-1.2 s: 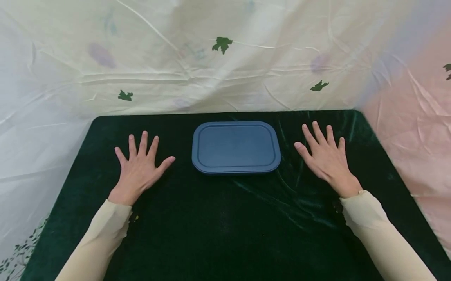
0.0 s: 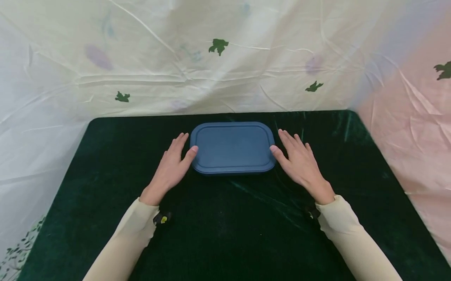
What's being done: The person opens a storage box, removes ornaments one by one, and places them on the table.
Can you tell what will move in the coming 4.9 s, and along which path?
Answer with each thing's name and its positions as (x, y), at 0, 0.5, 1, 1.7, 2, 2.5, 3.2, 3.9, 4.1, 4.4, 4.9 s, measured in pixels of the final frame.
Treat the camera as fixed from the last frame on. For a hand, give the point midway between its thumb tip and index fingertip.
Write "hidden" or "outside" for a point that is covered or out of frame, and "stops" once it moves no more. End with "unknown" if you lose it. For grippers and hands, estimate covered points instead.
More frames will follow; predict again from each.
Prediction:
blue plastic lid: (233, 147) (233, 147) (232, 147) (232, 147) (232, 146) (230, 145) (229, 142) (249, 142) (257, 142) (269, 142) (287, 143)
left hand: (192, 139) (193, 141) (193, 144) (192, 145) (192, 143) (190, 143) (188, 141) (205, 141) (213, 141) (226, 142) (245, 143)
right hand: (276, 139) (273, 141) (273, 143) (273, 144) (273, 143) (271, 142) (274, 140) (294, 139) (303, 140) (314, 141) (331, 143)

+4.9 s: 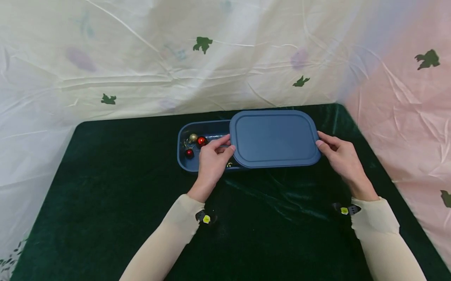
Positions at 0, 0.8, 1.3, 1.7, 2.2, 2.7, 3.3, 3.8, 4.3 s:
blue plastic lid: (275, 138) (295, 138) (304, 139) (315, 139) (320, 145) (312, 150) (307, 153) stops
left hand: (233, 141) (253, 140) (264, 140) (275, 143) (287, 157) (283, 163) (280, 165) (288, 172) (284, 172)
right hand: (318, 136) (339, 137) (349, 138) (358, 141) (362, 145) (352, 150) (346, 152) (348, 149) (343, 147)

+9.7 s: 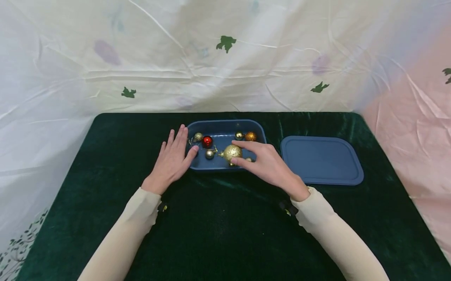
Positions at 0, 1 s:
large gold glitter ornament: (233, 154) (240, 176)
right hand: (232, 152) (241, 174)

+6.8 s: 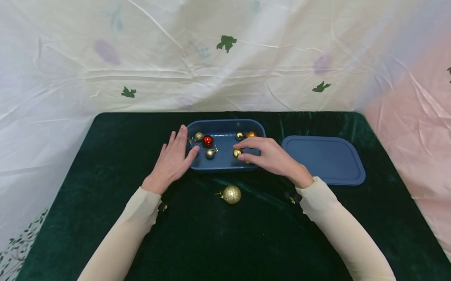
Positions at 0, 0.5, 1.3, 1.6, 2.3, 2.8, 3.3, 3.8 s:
small shiny gold ornament: (237, 153) (246, 157) (256, 173) (255, 177) (251, 192) (249, 193) stops
right hand: (238, 154) (247, 158) (257, 174) (257, 179) (251, 192) (247, 193) (245, 194) (250, 190)

